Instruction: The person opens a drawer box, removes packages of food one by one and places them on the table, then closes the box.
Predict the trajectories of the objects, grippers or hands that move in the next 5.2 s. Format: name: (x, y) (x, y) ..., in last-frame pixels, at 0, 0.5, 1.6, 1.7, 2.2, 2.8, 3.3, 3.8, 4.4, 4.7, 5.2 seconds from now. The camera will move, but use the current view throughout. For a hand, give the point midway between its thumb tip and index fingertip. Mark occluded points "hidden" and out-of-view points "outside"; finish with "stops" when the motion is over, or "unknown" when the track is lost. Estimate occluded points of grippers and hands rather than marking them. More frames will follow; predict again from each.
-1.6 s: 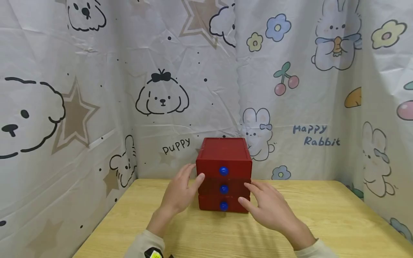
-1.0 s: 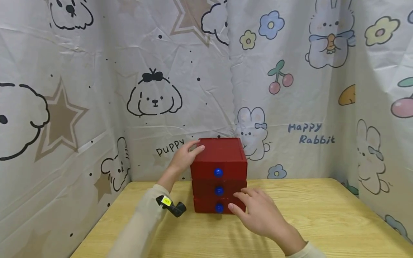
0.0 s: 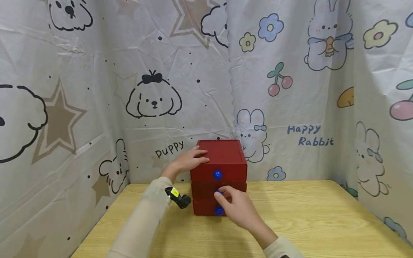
red drawer with blue knob: (218, 173) (218, 173) (218, 172) (218, 172) (218, 173) (218, 176) (218, 178) (218, 181) (218, 184) (218, 185) (217, 190)
right hand: (215, 191) (214, 173) (214, 177) (214, 178) (214, 180) (214, 183) (214, 187) (213, 190) (214, 192) (213, 194) (212, 199)

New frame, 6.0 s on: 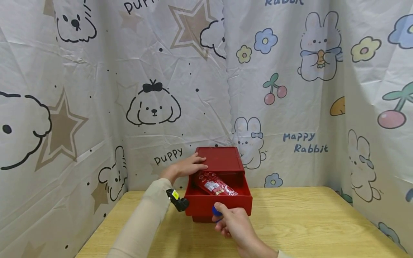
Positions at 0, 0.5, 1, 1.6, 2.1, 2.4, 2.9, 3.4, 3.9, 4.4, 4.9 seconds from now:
red drawer with blue knob: (218, 198) (219, 198) (219, 200) (219, 205) stops
red food pouch: (216, 186) (216, 186) (216, 186) (216, 186) (216, 186) (216, 186) (216, 186) (216, 186) (201, 185) (206, 187) (206, 182)
right hand: (213, 208) (213, 209) (213, 210) (215, 217) (215, 219) (217, 231) (217, 188) (204, 184) (204, 189) (205, 189) (207, 185)

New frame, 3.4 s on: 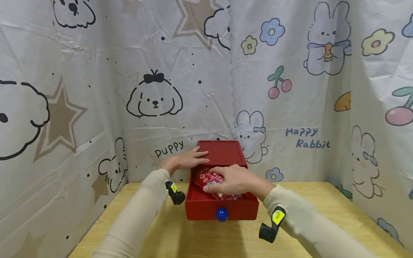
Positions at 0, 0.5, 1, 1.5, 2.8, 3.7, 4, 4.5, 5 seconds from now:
red food pouch: (216, 184) (213, 185) (215, 185) (217, 180) (222, 179) (230, 176) (238, 163) (251, 156) (260, 152)
right hand: (207, 178) (206, 183) (208, 183) (210, 180) (217, 180) (226, 177) (232, 166) (244, 157) (252, 152)

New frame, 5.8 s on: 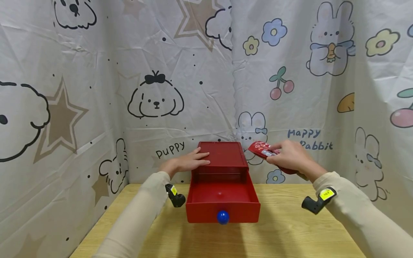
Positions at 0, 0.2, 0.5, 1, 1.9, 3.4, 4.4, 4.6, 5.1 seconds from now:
red food pouch: (270, 154) (269, 155) (269, 160) (274, 176) (275, 188) (273, 194) (275, 194) (275, 195) (277, 203)
right hand: (265, 154) (266, 157) (268, 162) (276, 175) (275, 189) (275, 198) (274, 198) (274, 196) (271, 189)

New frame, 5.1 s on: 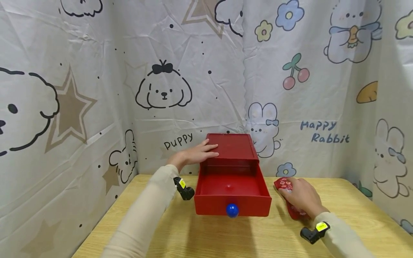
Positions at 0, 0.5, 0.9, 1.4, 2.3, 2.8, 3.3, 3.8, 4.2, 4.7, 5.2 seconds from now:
right hand: (282, 184) (275, 176) (272, 172) (269, 170) (254, 167) (246, 169) (235, 172) (224, 180) (221, 187) (217, 205) (219, 228)

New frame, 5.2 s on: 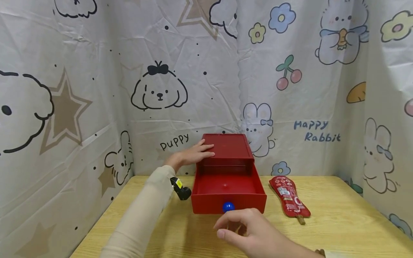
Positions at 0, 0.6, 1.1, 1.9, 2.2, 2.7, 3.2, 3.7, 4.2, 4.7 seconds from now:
red drawer with blue knob: (228, 196) (228, 196) (230, 195) (231, 196) (230, 195) (230, 193) (230, 192) (230, 190) stops
right hand: (216, 226) (221, 213) (221, 207) (222, 207) (221, 206) (221, 204) (221, 203) (221, 201) stops

